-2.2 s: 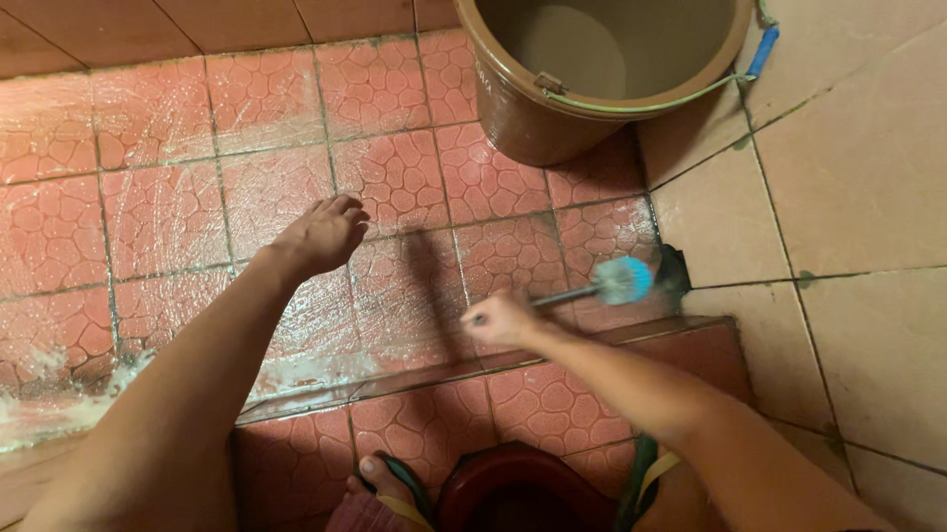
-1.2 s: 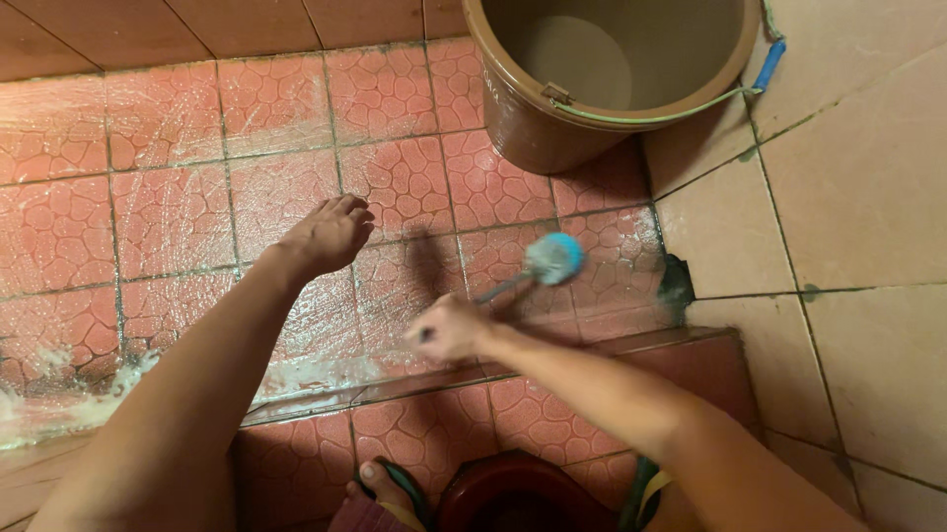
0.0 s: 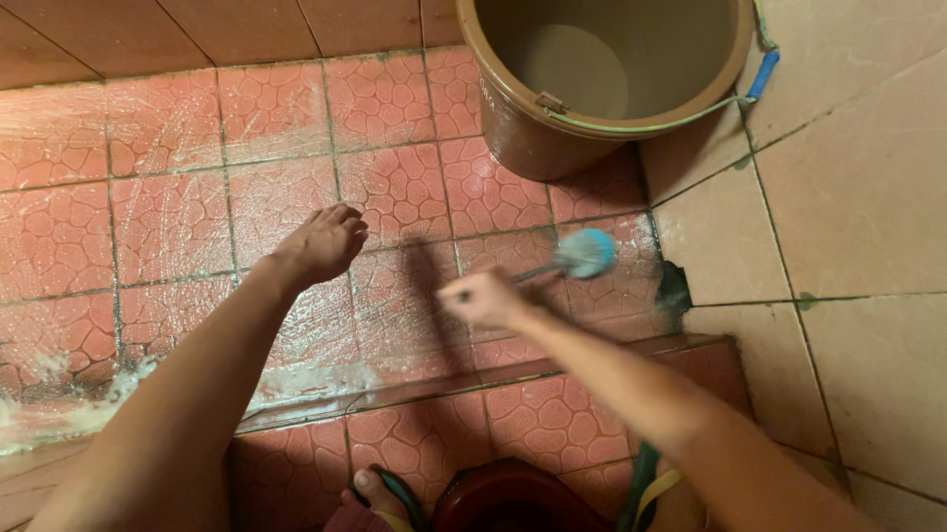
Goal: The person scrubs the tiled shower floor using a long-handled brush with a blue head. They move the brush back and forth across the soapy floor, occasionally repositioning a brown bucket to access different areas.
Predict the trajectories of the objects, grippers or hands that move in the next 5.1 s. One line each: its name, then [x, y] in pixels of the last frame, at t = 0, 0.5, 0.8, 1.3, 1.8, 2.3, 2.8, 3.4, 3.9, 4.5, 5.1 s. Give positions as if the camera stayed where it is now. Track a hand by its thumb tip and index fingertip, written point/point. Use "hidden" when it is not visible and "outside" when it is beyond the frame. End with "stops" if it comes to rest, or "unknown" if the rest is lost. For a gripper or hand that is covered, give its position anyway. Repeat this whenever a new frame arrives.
long-handled brush with blue head: [547, 267] [519, 270] [502, 251] [551, 242] [474, 244] [513, 265] [585, 276] [395, 328] [616, 329] [570, 333] [568, 340]
left hand: [367, 232]/[362, 227] [372, 228]/[368, 220] [377, 225]/[373, 218] [368, 221]/[363, 218] [334, 210]/[332, 211] [348, 210]/[345, 211] [336, 217]/[333, 218] [348, 215]/[346, 214] [338, 210]/[331, 208] [330, 227]/[327, 223] [311, 249]/[311, 244]
right hand: [448, 300]/[441, 297] [417, 328]/[414, 330] [403, 299]/[409, 305] [438, 283]/[435, 284] [394, 311]/[406, 320] [407, 332]/[410, 329] [470, 311]/[470, 314] [283, 424]/[290, 422] [547, 246]/[543, 255] [686, 301]/[656, 299] [646, 325]/[613, 319]

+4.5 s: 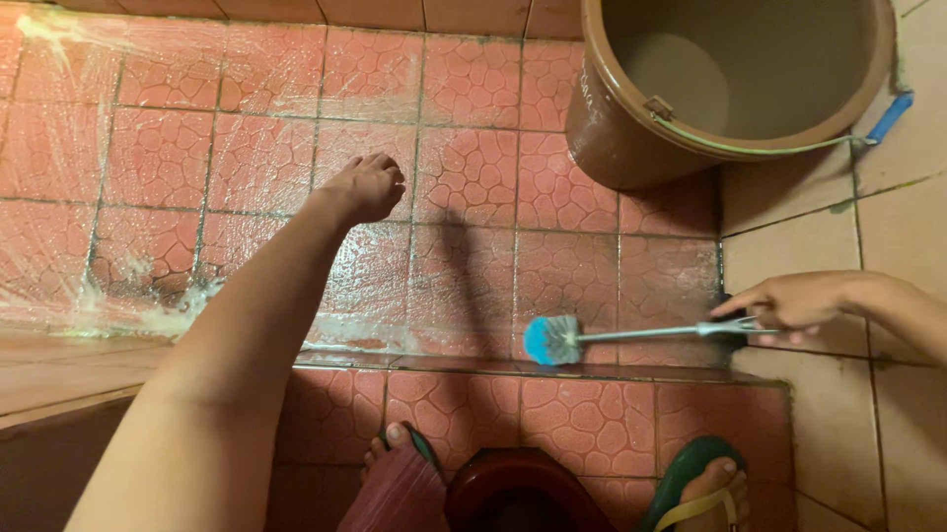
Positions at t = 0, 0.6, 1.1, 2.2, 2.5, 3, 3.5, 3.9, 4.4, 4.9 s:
long-handled brush with blue head: [614, 335] [612, 342] [350, 340] [411, 335] [574, 337] [407, 285] [566, 263] [408, 260] [569, 230] [467, 199]
left hand: [403, 188]/[399, 184] [380, 206]/[379, 201] [357, 210]/[356, 204] [353, 200]/[351, 197] [365, 191]/[363, 189] [364, 203]/[361, 201] [380, 185]/[375, 183] [364, 192]/[361, 190] [368, 182]/[366, 181] [353, 193]/[350, 192]
right hand: [744, 325]/[710, 319] [697, 342]/[662, 329] [446, 344]/[422, 338] [491, 341]/[462, 328] [667, 340]/[626, 326] [500, 303]/[470, 293] [664, 286]/[625, 268] [493, 287]/[468, 270] [636, 271]/[617, 246] [531, 236]/[520, 230]

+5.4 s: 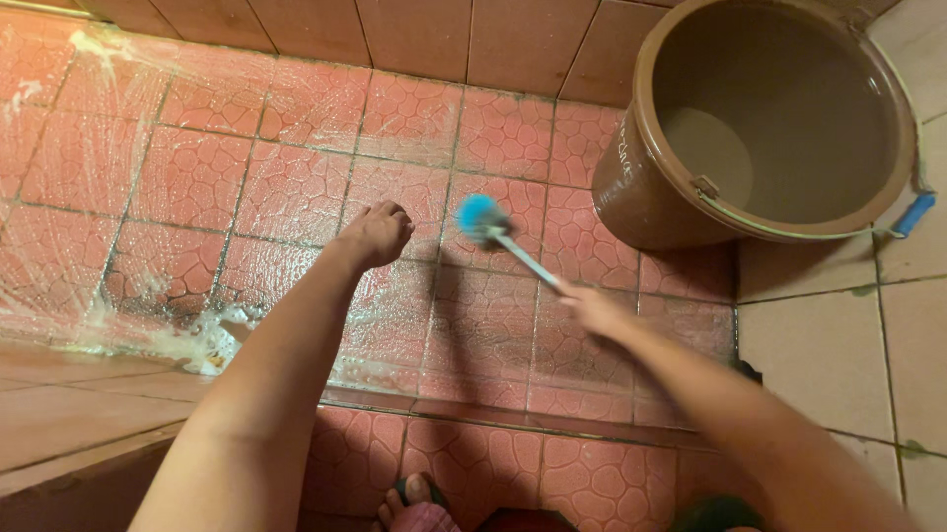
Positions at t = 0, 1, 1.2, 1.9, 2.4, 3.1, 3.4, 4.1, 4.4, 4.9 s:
long-handled brush with blue head: [511, 245] [414, 231] [435, 217] [429, 275] [656, 277] [612, 296] [632, 285] [635, 293] [525, 274] [622, 286]
left hand: [413, 225]/[407, 225] [391, 229]/[385, 230] [385, 232]/[382, 232] [401, 232]/[394, 234] [406, 224]/[400, 225] [413, 230]/[406, 230] [426, 228]/[418, 227] [433, 225]/[426, 221] [447, 232]/[442, 216] [470, 239]/[473, 215]
right hand: [560, 301]/[553, 285] [482, 274]/[473, 264] [494, 262]/[485, 251] [478, 305]/[454, 283] [727, 327]/[706, 299] [692, 337]/[670, 309] [710, 329]/[685, 298] [724, 321]/[696, 297] [600, 310]/[578, 287] [710, 304]/[674, 285]

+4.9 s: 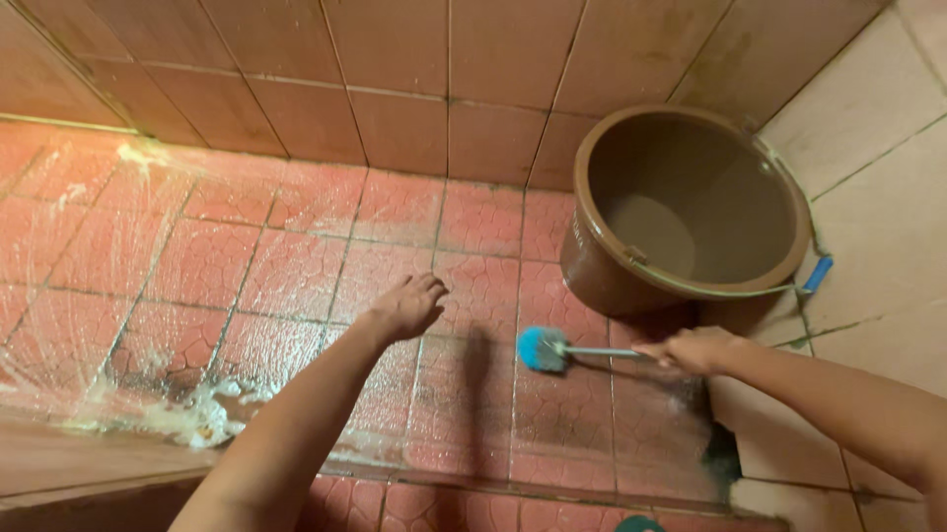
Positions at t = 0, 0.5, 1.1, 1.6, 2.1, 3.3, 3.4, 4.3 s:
long-handled brush with blue head: [584, 352] [432, 407] [559, 358] [584, 345] [652, 338] [564, 377] [558, 380] [632, 364]
brown plastic bucket: [685, 208] [685, 208] [685, 208] [672, 206] [690, 208] [575, 245] [562, 249] [425, 281]
left hand: [442, 311]/[445, 291] [445, 334]/[448, 316] [440, 318]/[444, 301] [579, 221]/[576, 227] [599, 225]/[593, 227] [442, 216]/[461, 243] [422, 215]/[443, 242] [264, 226]/[294, 265]
right hand: [663, 366]/[631, 349] [513, 420]/[485, 407] [628, 393]/[605, 367] [649, 363]/[653, 355] [729, 358]/[727, 350] [680, 358]/[689, 352] [670, 360]/[676, 352] [711, 369]/[697, 354]

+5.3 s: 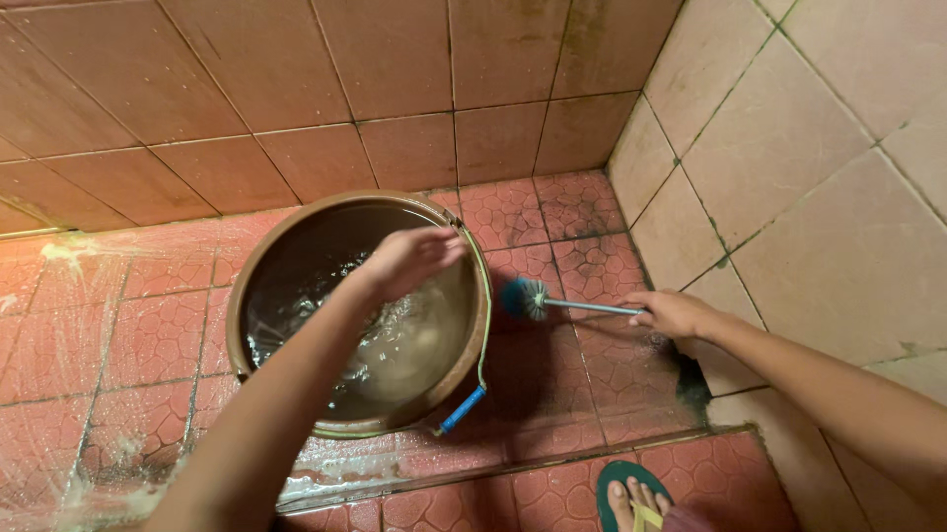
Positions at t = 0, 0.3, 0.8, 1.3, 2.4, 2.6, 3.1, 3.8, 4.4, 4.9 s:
long-handled brush with blue head: [564, 303] [571, 273] [575, 273] [572, 270] [571, 256] [537, 203] [585, 278] [575, 244] [556, 194] [598, 294]
left hand: [434, 236]/[452, 239] [538, 225]/[545, 214] [510, 241]/[516, 215] [509, 233]/[515, 212] [508, 237]/[507, 213] [507, 235]/[506, 212] [511, 238]/[508, 217] [507, 234]/[511, 216] [507, 236]/[505, 220] [514, 231]/[509, 217]
right hand: [628, 323]/[615, 303] [620, 306]/[608, 291] [630, 300]/[615, 293] [634, 295]/[611, 282] [624, 283]/[608, 270] [564, 226]/[567, 227] [634, 301]/[625, 293] [623, 278]/[614, 263] [573, 221]/[581, 223] [651, 336]/[636, 311]

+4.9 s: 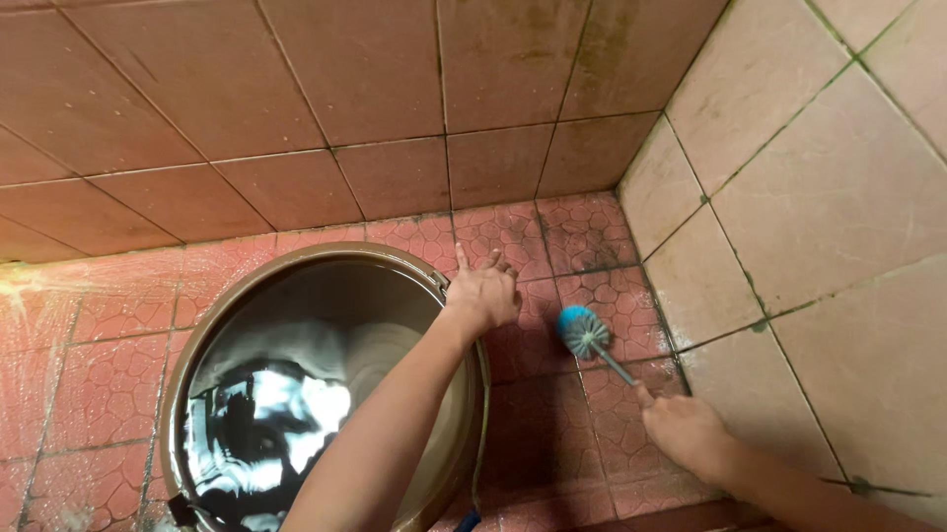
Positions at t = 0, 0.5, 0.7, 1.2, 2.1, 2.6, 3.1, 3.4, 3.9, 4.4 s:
long-handled brush with blue head: [602, 353] [574, 237] [599, 323] [573, 277] [619, 273] [634, 359] [620, 250] [653, 344] [630, 253] [678, 364]
left hand: [513, 296]/[507, 275] [511, 302]/[505, 281] [511, 301]/[506, 281] [512, 307]/[503, 289] [516, 317]/[503, 279] [522, 311]/[511, 267] [529, 303]/[524, 259] [530, 296]/[531, 260] stops
right hand: [661, 407]/[644, 375] [601, 272]/[605, 274] [647, 371]/[641, 358] [605, 321]/[606, 311] [648, 319]/[648, 309] [694, 419]/[675, 383] [637, 279]/[645, 289] [703, 407]/[694, 381] [650, 289]/[655, 290] [714, 441]/[709, 409]

